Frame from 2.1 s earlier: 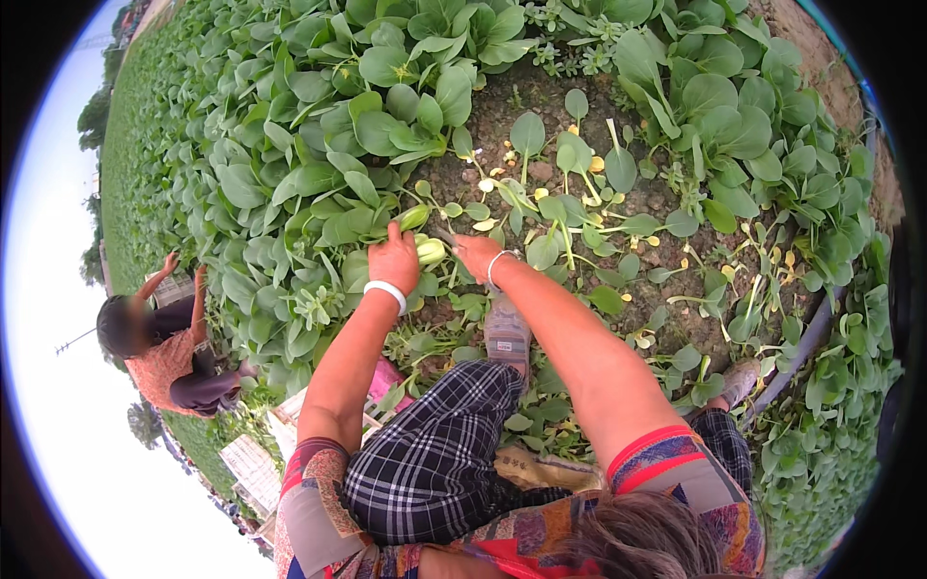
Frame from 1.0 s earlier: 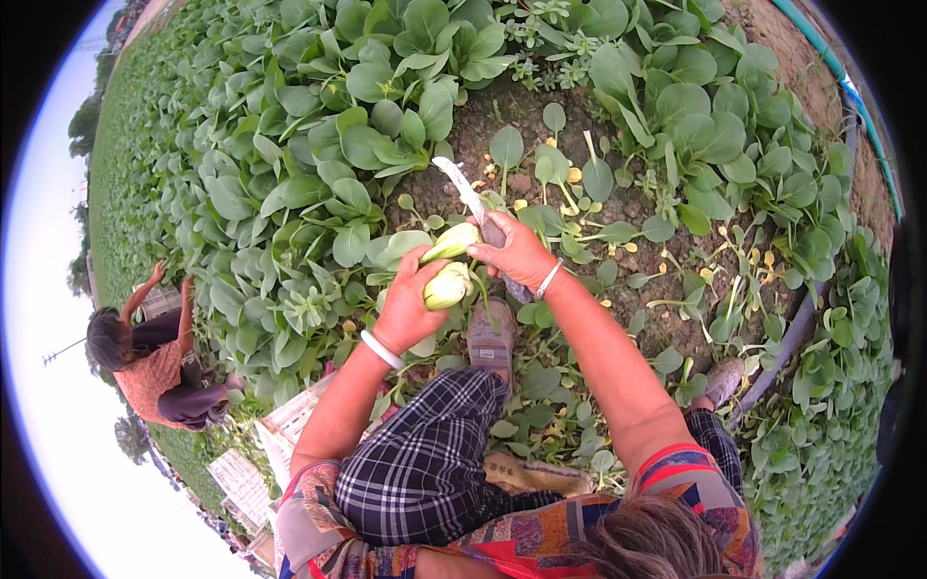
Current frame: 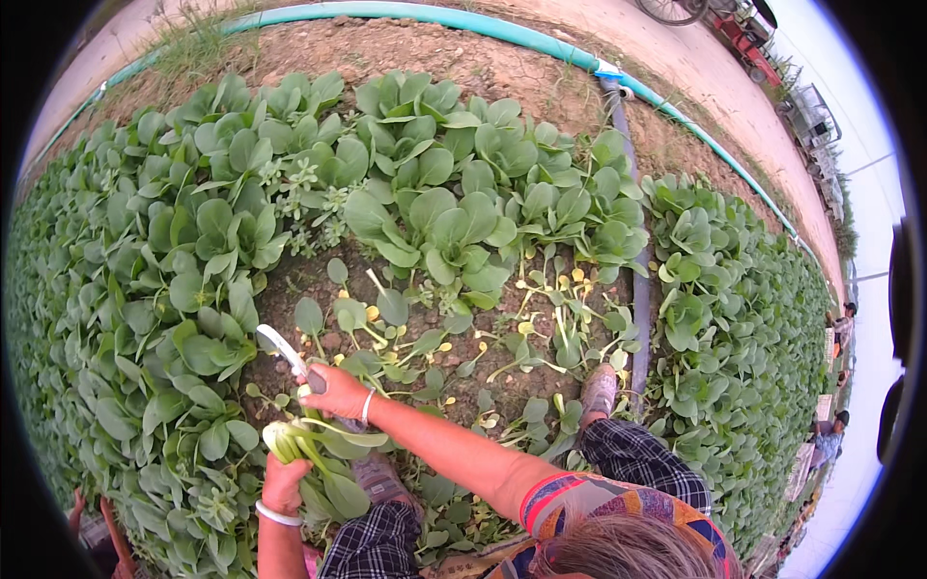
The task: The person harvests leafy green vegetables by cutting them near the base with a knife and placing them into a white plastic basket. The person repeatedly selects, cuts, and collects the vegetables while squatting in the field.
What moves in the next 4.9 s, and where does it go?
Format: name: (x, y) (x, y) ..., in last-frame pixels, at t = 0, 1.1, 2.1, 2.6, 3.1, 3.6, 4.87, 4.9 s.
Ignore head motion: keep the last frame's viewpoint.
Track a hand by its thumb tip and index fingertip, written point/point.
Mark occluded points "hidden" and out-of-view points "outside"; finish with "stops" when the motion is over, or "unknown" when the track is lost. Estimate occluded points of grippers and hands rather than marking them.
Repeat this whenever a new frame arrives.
curved harvesting knife: (297, 363) (295, 343) (320, 374) (413, 502) outside outside (530, 571) (533, 569)
bunch of bok choy: (304, 452) (245, 376) (268, 428) outside outside outside outside outside
left hand: (308, 463)/(307, 432) (245, 378)/(239, 364) (282, 443)/(264, 413) outside/(388, 563) outside outside outside outside
right hand: (302, 401)/(301, 383) (300, 363)/(298, 351) (329, 401)/(333, 374) (422, 553)/(386, 491) outside outside outside/(505, 559) outside/(508, 557)

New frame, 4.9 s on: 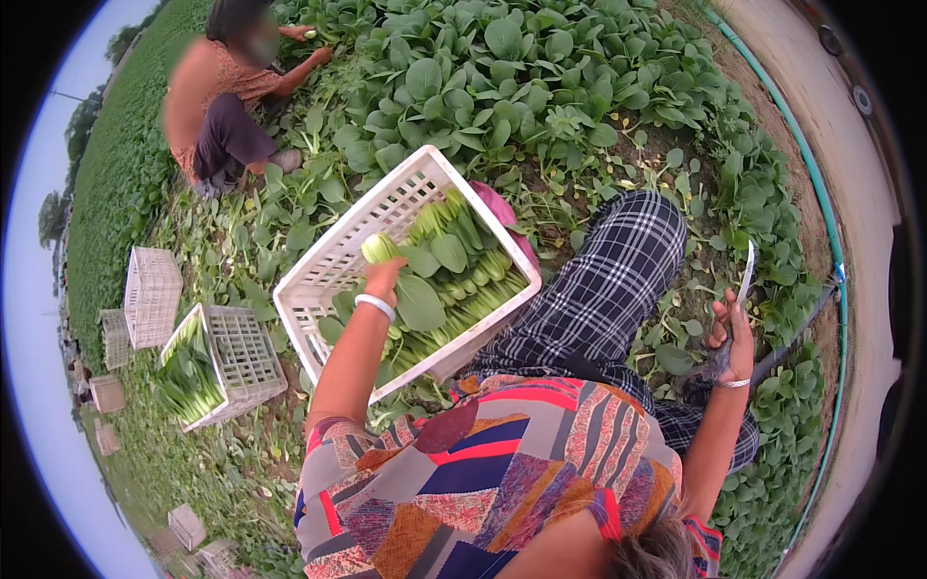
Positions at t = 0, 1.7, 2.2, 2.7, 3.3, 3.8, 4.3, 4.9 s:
curved harvesting knife: (740, 301) (572, 346) (673, 316) (730, 273) (841, 328) (752, 363) (750, 345) (747, 325)
bunch of bok choy: (398, 278) hidden hidden (440, 252) hidden hidden hidden hidden
white plastic basket: (408, 275) (407, 221) (446, 257) (484, 275) (584, 218) (606, 192) hidden hidden
small tan stool: hidden (562, 360) (674, 316) (677, 312) stops
left hand: (399, 256)/(394, 255) (408, 226)/(401, 235) (436, 227)/(430, 230) (492, 226)/(490, 227) (572, 169)/(573, 173) (669, 94)/(654, 78) (758, 331)/(757, 333) (745, 300)/(745, 300)
right hand: (739, 304)/(729, 290) (576, 365)/(573, 368) (671, 329)/(676, 324) (719, 290)/(721, 287) (832, 326)/(830, 325) (749, 359)/(744, 358) (736, 336)/(735, 336) (740, 332)/(743, 331)

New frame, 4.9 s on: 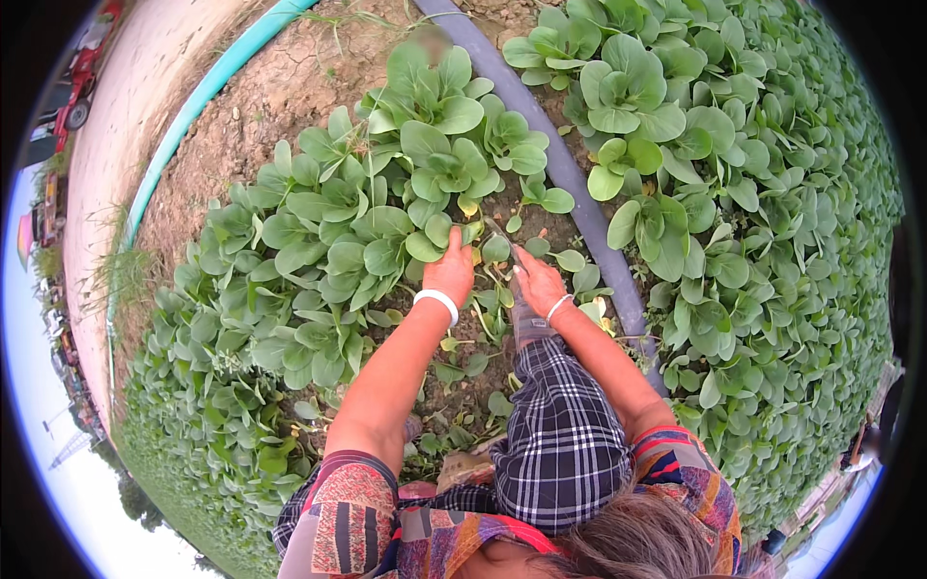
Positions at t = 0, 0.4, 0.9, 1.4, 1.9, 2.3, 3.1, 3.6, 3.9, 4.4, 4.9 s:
curved harvesting knife: (505, 239) (505, 242) (529, 230) (523, 240) (516, 247) (500, 254) (497, 268) (512, 242) (509, 237) (527, 238) (525, 218)
bunch of bok choy: (435, 234) (438, 237) (466, 260) (483, 308) (461, 287) (437, 255) (441, 254) (469, 303) (469, 314) (465, 300) (490, 274)
left hand: (461, 261)/(461, 252) (462, 268)/(463, 253) (467, 302)/(471, 273) (487, 341)/(494, 319) (477, 284)/(475, 274) (443, 270)/(441, 259) (442, 277)/(443, 260) (464, 334)/(470, 310) (471, 346)/(477, 321) (474, 342)/(472, 306) (493, 318)/(494, 281)
right hand: (516, 269)/(516, 245) (513, 265)/(513, 244) (520, 268)/(526, 248) (516, 277)/(517, 266) (515, 278)/(515, 267) (509, 273)/(507, 252) (499, 274)/(496, 263) (506, 274)/(509, 264) (502, 277)/(506, 264) (535, 272)/(538, 250) (509, 255)/(514, 242)

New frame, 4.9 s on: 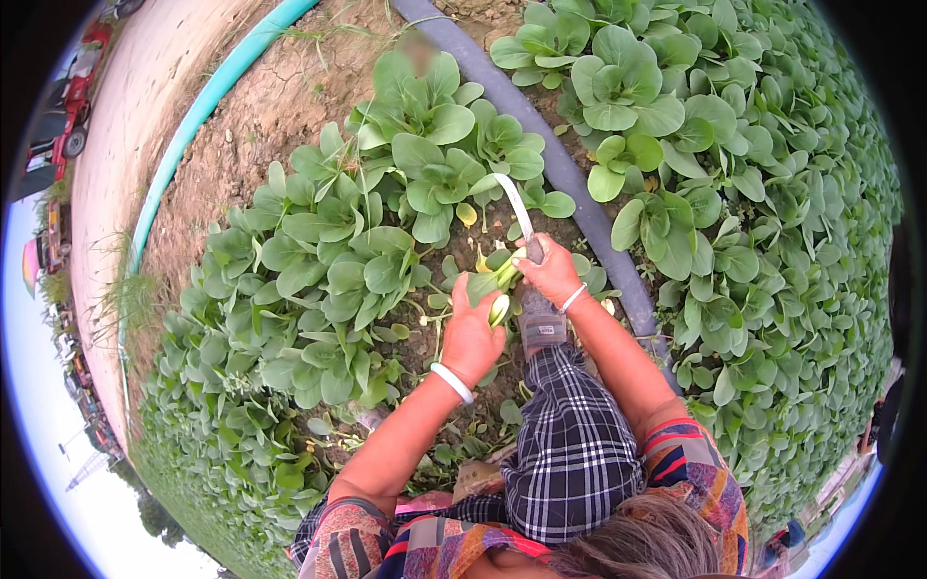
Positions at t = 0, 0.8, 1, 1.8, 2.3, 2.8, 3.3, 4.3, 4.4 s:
curved harvesting knife: (524, 223) (528, 196) (512, 189) (501, 215) (511, 194) (508, 206) (514, 208) (473, 227) (482, 229)
bunch of bok choy: (490, 287) (484, 205) (452, 184) (449, 194) (473, 240) (481, 257) (480, 239) (422, 216) (422, 226)
left hand: (497, 329)/(496, 290) (495, 209)/(499, 201) (468, 183)/(473, 176) (452, 208)/(452, 203) (476, 282)/(484, 241) (480, 278)/(476, 235) (482, 258)/(486, 230) (426, 242)/(426, 221) (430, 251)/(428, 225)
right hand: (510, 263)/(514, 249) (528, 214)/(527, 198) (517, 211)/(518, 194) (505, 226)/(502, 213) (498, 225)/(498, 201) (498, 248)/(494, 222) (515, 242)/(517, 219) (482, 237)/(479, 219) (488, 243)/(489, 220)

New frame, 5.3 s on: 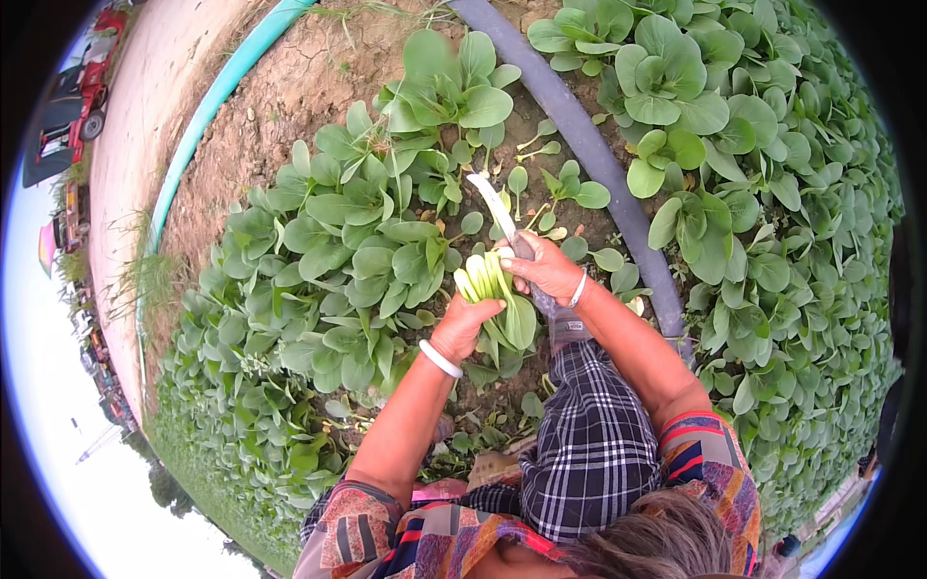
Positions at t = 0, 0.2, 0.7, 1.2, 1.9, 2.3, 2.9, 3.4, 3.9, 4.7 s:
curved harvesting knife: (508, 229) (498, 250) (471, 254) (468, 262) (480, 255) (469, 267) (458, 258) (460, 267) (444, 269) (448, 258)
bunch of bok choy: (491, 294) (493, 310) (423, 270) (429, 280) (476, 336) (470, 323) (419, 283) (418, 298) (410, 307) (405, 346)
left hand: (504, 306)/(509, 271) (497, 319)/(504, 292) (429, 284)/(427, 268) (432, 297)/(429, 281) (481, 359)/(470, 314) (469, 347)/(448, 299) (416, 292)/(414, 273) (416, 308)/(413, 287) (407, 321)/(407, 299) (411, 374)/(396, 338)
right hand: (501, 262)/(499, 250) (500, 269)/(496, 266) (484, 268)/(478, 251) (479, 273)/(474, 254) (482, 290)/(482, 279) (470, 291)/(470, 291) (466, 269)/(460, 251) (467, 279)/(461, 264) (455, 281)/(450, 263) (458, 301)/(455, 259)

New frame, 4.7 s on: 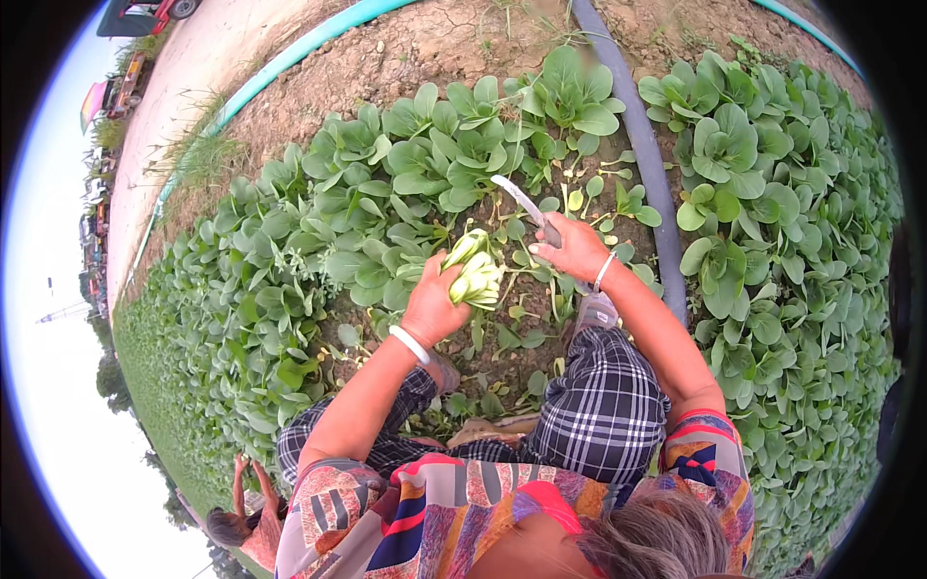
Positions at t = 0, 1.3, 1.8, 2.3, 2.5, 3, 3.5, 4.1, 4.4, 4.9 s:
curved harvesting knife: (535, 216) (364, 430) (378, 430) (372, 437) (385, 432) (347, 446) (345, 437) (331, 475) (314, 496) (309, 452)
bunch of bok choy: (469, 275) (408, 468) (392, 484) (390, 480) (386, 481) (400, 492) (394, 503) (376, 518) (367, 530) (377, 541)
left hand: (464, 301)/(463, 266) (420, 484)/(406, 473) (409, 496)/(382, 480) (408, 491)/(379, 477) (405, 495)/(378, 479) (410, 509)/(401, 482) (390, 527)/(379, 491) (381, 536)/(367, 501) (374, 551)/(345, 513) (375, 534)/(369, 526)
right hand: (532, 251)/(537, 220) (397, 460)/(373, 438) (412, 455)/(394, 441) (394, 467)/(387, 445) (403, 465)/(391, 426) (374, 482)/(350, 443) (369, 471)/(355, 438) (364, 506)/(345, 479) (352, 521)/(333, 497) (329, 470)/(319, 444)

